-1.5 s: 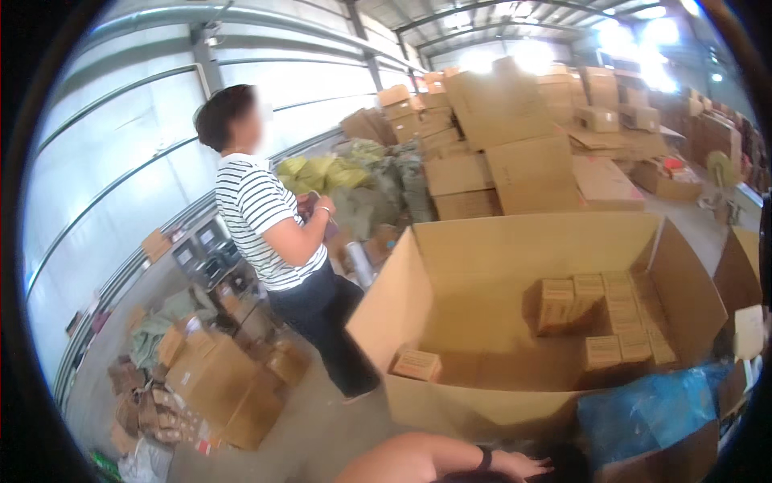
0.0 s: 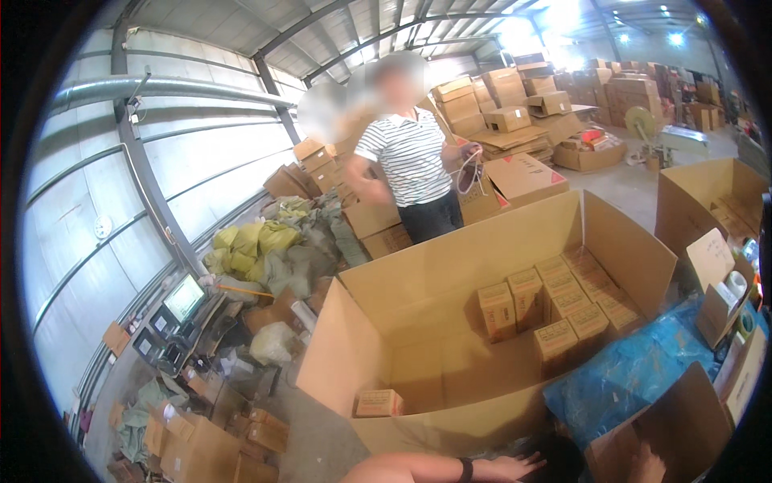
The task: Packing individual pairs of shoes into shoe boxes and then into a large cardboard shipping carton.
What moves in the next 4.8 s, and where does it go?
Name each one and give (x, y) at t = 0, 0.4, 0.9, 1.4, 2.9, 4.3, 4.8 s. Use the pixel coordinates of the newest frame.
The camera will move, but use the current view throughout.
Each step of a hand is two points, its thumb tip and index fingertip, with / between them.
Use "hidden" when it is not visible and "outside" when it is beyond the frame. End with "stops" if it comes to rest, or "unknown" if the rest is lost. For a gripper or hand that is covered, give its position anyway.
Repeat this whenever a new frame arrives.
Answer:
brown cardboard shoe box: (661, 435) (662, 437) (659, 441) (660, 438) (663, 461) (650, 476) (668, 450)
left hand: outside/(543, 461) outside/(541, 463) outside/(538, 462) outside/(538, 461) (519, 465)/(521, 460) (618, 480)/(640, 475) (623, 472)/(635, 469)
right hand: (636, 455)/(643, 440) (634, 457)/(642, 443) (633, 459)/(632, 448) (631, 457)/(632, 447) (619, 461)/(632, 442) unknown

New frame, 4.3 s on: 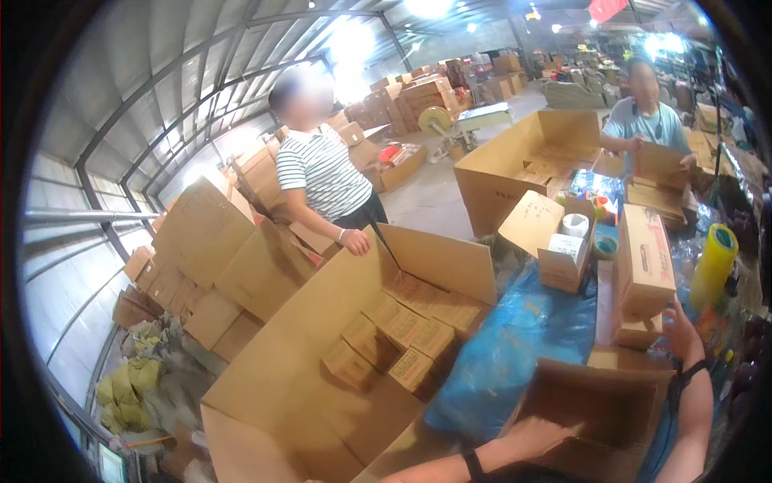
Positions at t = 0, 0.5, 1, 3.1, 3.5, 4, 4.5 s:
brown cardboard shoe box: (591, 417) (587, 396) (576, 415) stops
closed printed shoe box: (645, 260) (645, 260) (645, 260) (630, 190) (318, 359) (356, 407) (357, 404)
closed printed shoe box: (637, 328) (637, 328) (637, 328) (445, 213) (237, 394) (326, 440) (341, 427)
left hand: (561, 438)/(581, 421) (555, 438)/(567, 427) (568, 283)/(568, 279) (448, 316)/(453, 282) (293, 428)/(281, 409) (342, 458)/(331, 444) (357, 439)/(338, 402)
right hand: (679, 312)/(662, 316) (665, 262)/(655, 275) (666, 259)/(667, 264) (683, 310)/(680, 179) (363, 412)/(345, 331) (373, 423)/(361, 388) (379, 421)/(367, 404)

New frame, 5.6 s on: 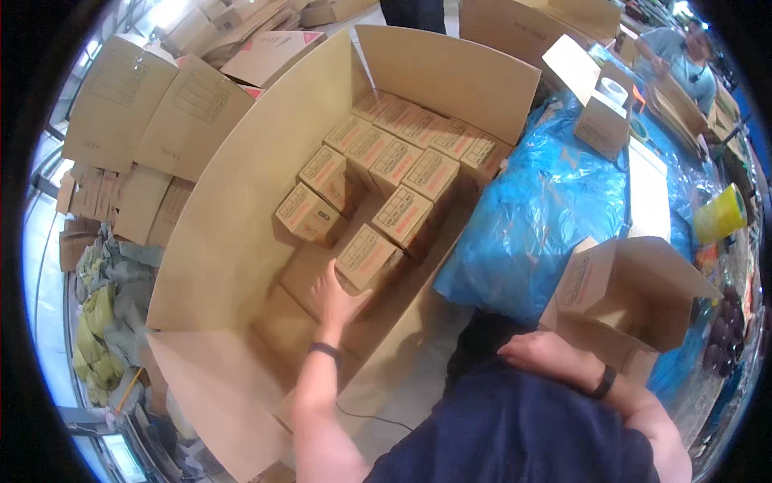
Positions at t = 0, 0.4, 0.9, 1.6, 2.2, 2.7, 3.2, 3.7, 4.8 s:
brown cardboard shoe box: (625, 308) (628, 321) (635, 298) (603, 314) (614, 294) (650, 306) (638, 294) (638, 294) (633, 304)
closed printed shoe box: (369, 258) (403, 293) stops
pair of purple shoes with orange soles: (721, 347) (721, 347) (721, 347) (701, 344) (698, 362) hidden (731, 403) (702, 382) (634, 304)
left hand: (368, 292)/(334, 259) (395, 282)/(349, 248) (616, 356)/(647, 330) (594, 351)/(603, 339) (596, 334)/(607, 322) (639, 370)/(654, 358) (634, 404)/(639, 403) (682, 363)/(683, 353) (612, 304)/(624, 285)
right hand: (510, 364)/(503, 354) (577, 365)/(568, 356) (658, 379)/(669, 366) (707, 339)/(710, 346) (706, 382)/(705, 367) unknown

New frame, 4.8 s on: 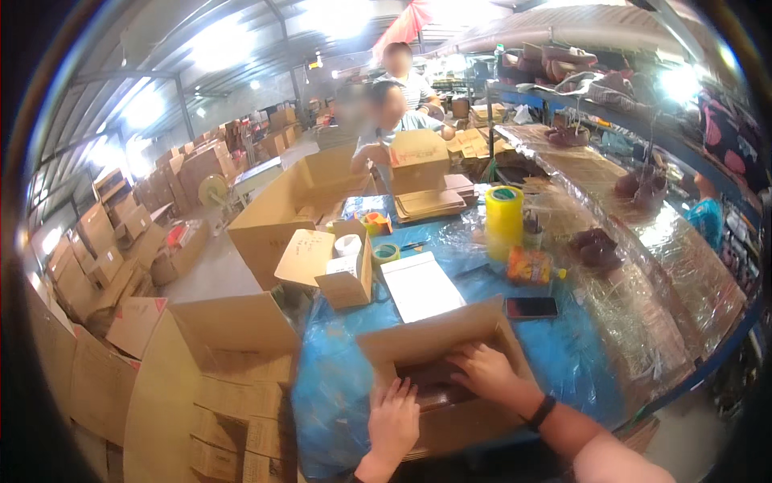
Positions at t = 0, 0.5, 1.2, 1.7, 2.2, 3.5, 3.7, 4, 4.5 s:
brown cardboard shoe box: (446, 380) (444, 378) (439, 388) (441, 386) (441, 385) outside outside outside hidden
left hand: (412, 403)/(409, 383) (400, 379)/(371, 340) (399, 404)/(402, 385) (404, 431)/(417, 407) (401, 399)/(393, 382) outside outside outside (428, 433)/(421, 406)
right hand: (453, 378)/(450, 357) (500, 363)/(506, 332) (483, 385)/(475, 359) (504, 402)/(491, 387) (496, 373)/(495, 349) (458, 458)/(451, 453) (463, 455)/(455, 448) (485, 430)/(478, 423) (497, 395)/(493, 368)

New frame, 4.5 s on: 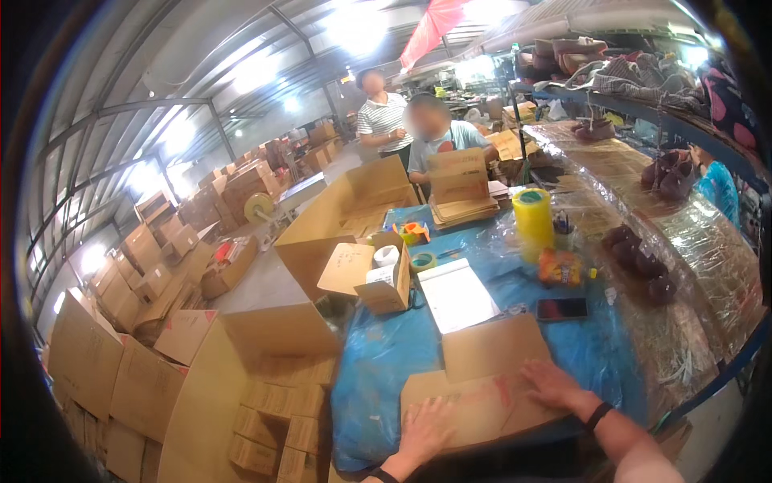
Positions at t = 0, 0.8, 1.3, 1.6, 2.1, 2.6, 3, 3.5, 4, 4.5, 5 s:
folding cardboard shoe box: (485, 392) (485, 393) (478, 394) (473, 391) (492, 375) (477, 377) (478, 377) (481, 382) (486, 381) (488, 380) (485, 389)
left hand: (455, 431)/(449, 405) (449, 431)/(442, 405) (425, 438)/(422, 418) (400, 435)/(392, 409) (419, 384)/(414, 361) (416, 380)/(409, 362) (413, 384)/(409, 364) (411, 388)/(406, 367) (433, 388)/(422, 366) (444, 391)/(427, 366) (455, 393)/(456, 355)
right hand: (525, 396)/(523, 369) (543, 416)/(529, 381) (545, 402)/(537, 397) (544, 391)/(538, 383) (582, 336)/(572, 330) (503, 391)/(506, 387) (497, 390)/(504, 387) (495, 387)/(499, 382) (491, 390)/(493, 383) (572, 325)/(575, 308) (528, 370)/(529, 348)

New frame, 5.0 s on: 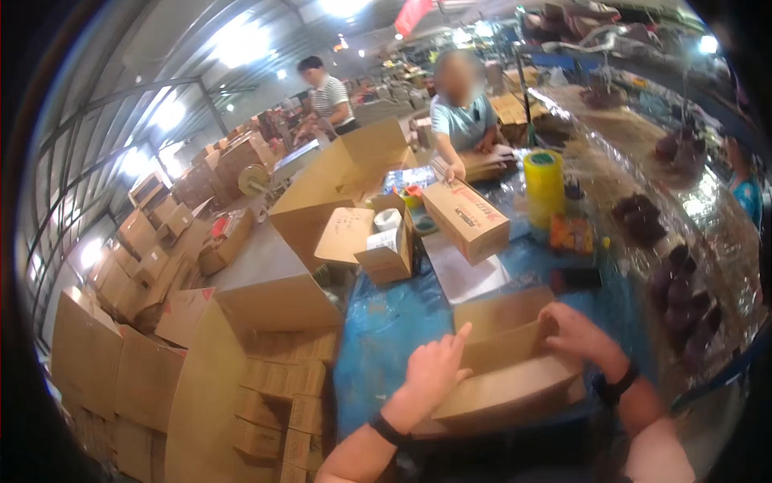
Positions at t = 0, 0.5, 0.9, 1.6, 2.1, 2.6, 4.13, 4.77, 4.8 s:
folding cardboard shoe box: (501, 368) (494, 364) (477, 351) (481, 341) (482, 356) (482, 356) (492, 375) (502, 367) (502, 367)
pair of purple shoes with orange soles: (673, 280) (673, 280) (673, 280) (643, 302) (594, 338) (509, 334) hidden hidden hidden
left hand: (467, 372)/(467, 330) (479, 389)/(475, 386) (468, 393)/(457, 389) (473, 386)/(474, 373) (537, 374)/(548, 364) (505, 378)/(516, 360) (451, 392)/(452, 363) (447, 396)/(430, 365) (440, 381)/(411, 353)
right hand: (543, 345)/(544, 321) (524, 388)/(518, 368) (601, 302)/(610, 278) (642, 315)/(637, 309) (630, 414)/(631, 392) (535, 321)/(534, 316) (542, 363)/(533, 341) (568, 368)/(569, 336) (568, 357)/(574, 321)

